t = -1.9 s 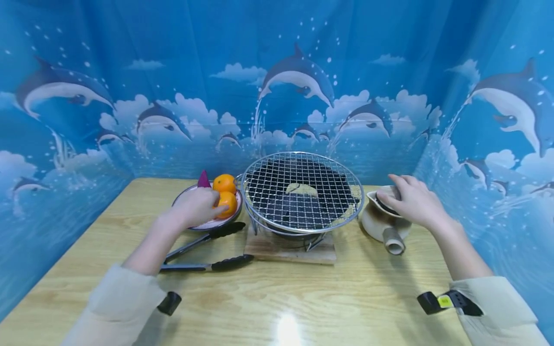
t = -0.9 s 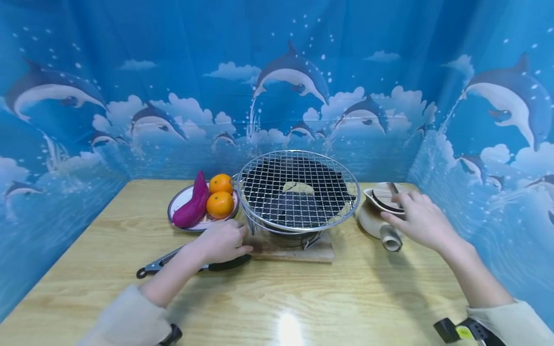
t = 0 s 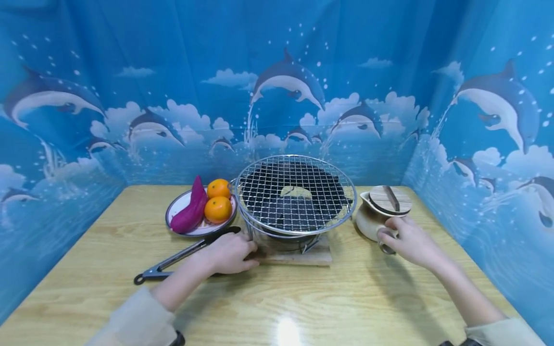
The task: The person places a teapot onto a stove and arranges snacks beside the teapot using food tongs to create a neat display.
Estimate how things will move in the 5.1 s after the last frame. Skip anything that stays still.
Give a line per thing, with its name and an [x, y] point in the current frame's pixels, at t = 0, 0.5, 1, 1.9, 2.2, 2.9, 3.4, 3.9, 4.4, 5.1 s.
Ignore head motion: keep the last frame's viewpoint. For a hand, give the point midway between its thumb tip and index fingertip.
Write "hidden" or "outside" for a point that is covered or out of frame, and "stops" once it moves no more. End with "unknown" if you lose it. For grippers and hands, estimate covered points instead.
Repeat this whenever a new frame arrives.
right hand: [380, 231] [376, 237] [375, 239] [384, 236] [386, 241] [391, 242] [391, 242] [395, 241] stops

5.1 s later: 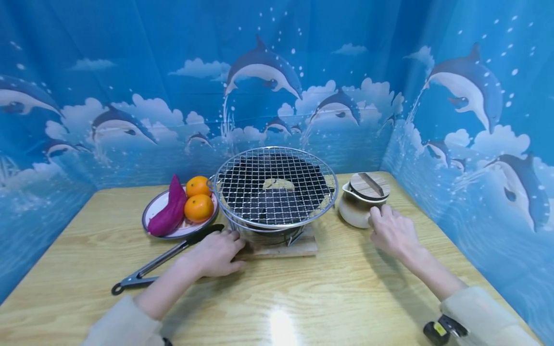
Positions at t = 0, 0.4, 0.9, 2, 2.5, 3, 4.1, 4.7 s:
ceramic teapot with wooden lid: [364, 201] [362, 200] [364, 200] [364, 201] [361, 198] [361, 190] [365, 168] [364, 157]
right hand: [379, 225] [380, 225] [382, 226] [383, 226] [382, 221] [386, 211] [398, 192] [394, 179]

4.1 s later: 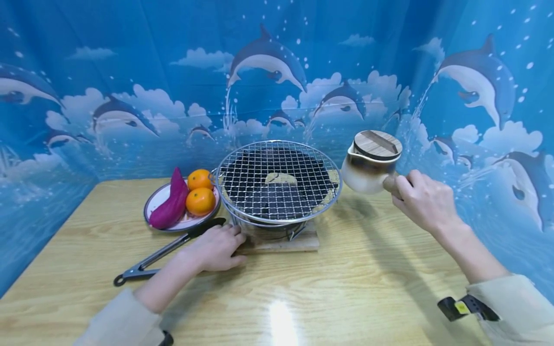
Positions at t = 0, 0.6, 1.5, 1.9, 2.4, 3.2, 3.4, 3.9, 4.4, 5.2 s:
ceramic teapot with wooden lid: [370, 163] [369, 152] [365, 138] [361, 132] [351, 130] [329, 132] [325, 134] [313, 137] [309, 141] [309, 141]
right hand: [403, 189] [400, 175] [400, 163] [395, 159] [388, 157] [369, 157] [363, 159] [353, 158] [348, 161] [346, 162]

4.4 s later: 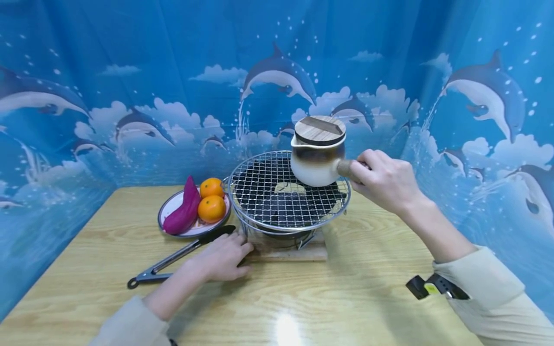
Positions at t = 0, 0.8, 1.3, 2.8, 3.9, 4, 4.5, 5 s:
left hand: [250, 262] [250, 262] [250, 261] [251, 260] [229, 253] [225, 252] [210, 254] [208, 258]
right hand: [356, 171] [354, 172] [352, 170] [379, 183] [334, 246] [330, 250] [318, 262] [314, 266]

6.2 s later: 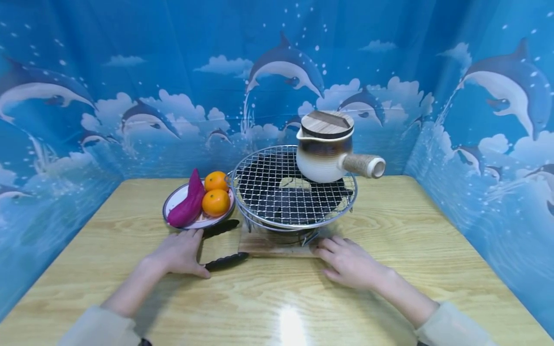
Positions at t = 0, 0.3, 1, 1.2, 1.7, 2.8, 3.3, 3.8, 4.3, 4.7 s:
black-tipped metal tongs: [199, 252] [199, 251] [198, 254] [195, 254] [187, 250] [175, 222] [171, 220] [165, 217] [165, 215] [166, 213]
left hand: [206, 251] [205, 253] [203, 254] [200, 254] [195, 247] [187, 219] [183, 218] [179, 213] [179, 210] [177, 209]

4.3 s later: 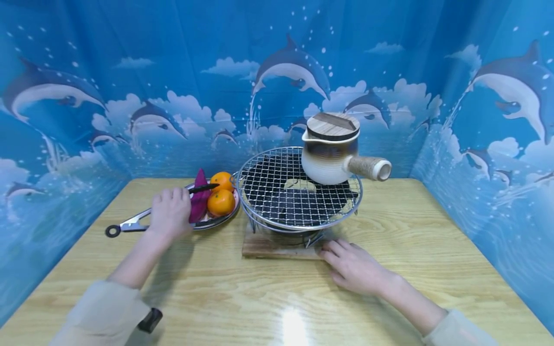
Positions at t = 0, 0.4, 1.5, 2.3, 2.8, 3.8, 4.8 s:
black-tipped metal tongs: [171, 214] [172, 213] [173, 212] [167, 214] [158, 209] [149, 193] [164, 179]
orange: [221, 203] [221, 203] [221, 203] [219, 197] [216, 190] [213, 166] [238, 156]
left hand: [184, 210] [183, 208] [184, 209] [181, 212] [174, 207] [163, 187] [183, 176]

